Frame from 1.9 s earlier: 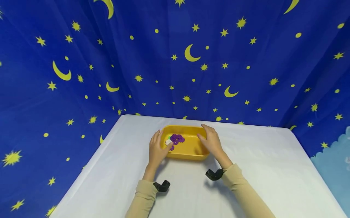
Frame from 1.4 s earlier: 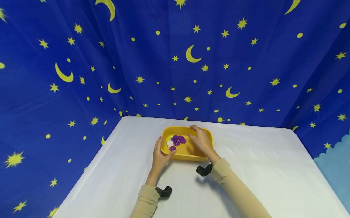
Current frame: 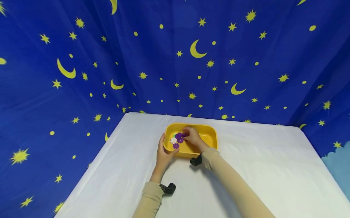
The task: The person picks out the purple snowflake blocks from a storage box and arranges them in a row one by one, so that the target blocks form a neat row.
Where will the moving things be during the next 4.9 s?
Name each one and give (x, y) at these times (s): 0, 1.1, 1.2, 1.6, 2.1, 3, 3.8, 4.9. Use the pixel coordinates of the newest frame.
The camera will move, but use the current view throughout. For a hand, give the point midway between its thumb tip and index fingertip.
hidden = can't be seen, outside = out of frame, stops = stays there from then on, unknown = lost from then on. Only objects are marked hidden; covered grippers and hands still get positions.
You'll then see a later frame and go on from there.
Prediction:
purple snowflake block: (184, 136) (184, 136) (184, 136) (186, 133) (192, 131) (208, 132) (222, 131) (223, 142)
right hand: (181, 134) (180, 135) (181, 135) (182, 131) (189, 130) (205, 130) (219, 130) (219, 140)

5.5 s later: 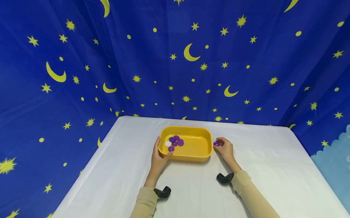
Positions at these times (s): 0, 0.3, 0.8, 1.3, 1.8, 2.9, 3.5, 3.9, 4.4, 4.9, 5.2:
purple snowflake block: (180, 142) (180, 142) (180, 142) (180, 142) (180, 142) (180, 142) (178, 142) (178, 142) (178, 139) (184, 132) (190, 132)
right hand: (214, 143) (216, 140) (211, 130) (196, 130) (186, 132) (178, 137) (176, 142) (176, 142) (177, 136) (182, 130) (187, 130)

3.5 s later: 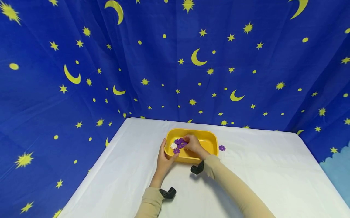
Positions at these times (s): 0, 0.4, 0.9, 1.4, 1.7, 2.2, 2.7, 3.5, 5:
purple snowflake block: (184, 145) (184, 144) (184, 141) (190, 135) (196, 134) (213, 134) (227, 135) (232, 145) (230, 148)
right hand: (182, 144) (182, 144) (182, 139) (188, 133) (193, 133) (211, 132) (226, 133) (228, 142) (228, 133)

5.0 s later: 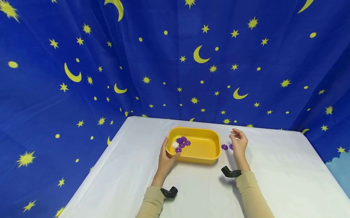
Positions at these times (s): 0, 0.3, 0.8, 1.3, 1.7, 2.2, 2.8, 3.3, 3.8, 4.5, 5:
purple snowflake block: (183, 139) (183, 139) (183, 139) (183, 139) (183, 139) (183, 139) (183, 141) (181, 142) (182, 142) (184, 136) (197, 137)
right hand: (231, 132) (223, 128) (201, 129) (189, 131) (185, 131) (183, 133) (180, 138) (178, 141) (178, 141) (181, 136) (194, 136)

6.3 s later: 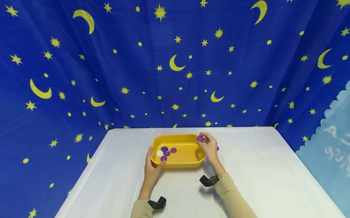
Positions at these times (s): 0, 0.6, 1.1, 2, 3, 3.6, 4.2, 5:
purple snowflake block: (200, 139) (218, 139) (223, 143) (223, 146) hidden (222, 147) stops
right hand: (197, 137) (215, 137) (221, 140) (224, 142) (220, 136) (205, 132) (189, 132) (173, 136)

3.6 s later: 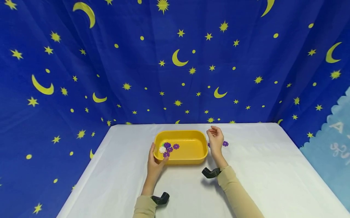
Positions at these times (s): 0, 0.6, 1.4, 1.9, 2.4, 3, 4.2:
right hand: (208, 129) (191, 129) (176, 132) (166, 136) (163, 141) (164, 144) (161, 139)

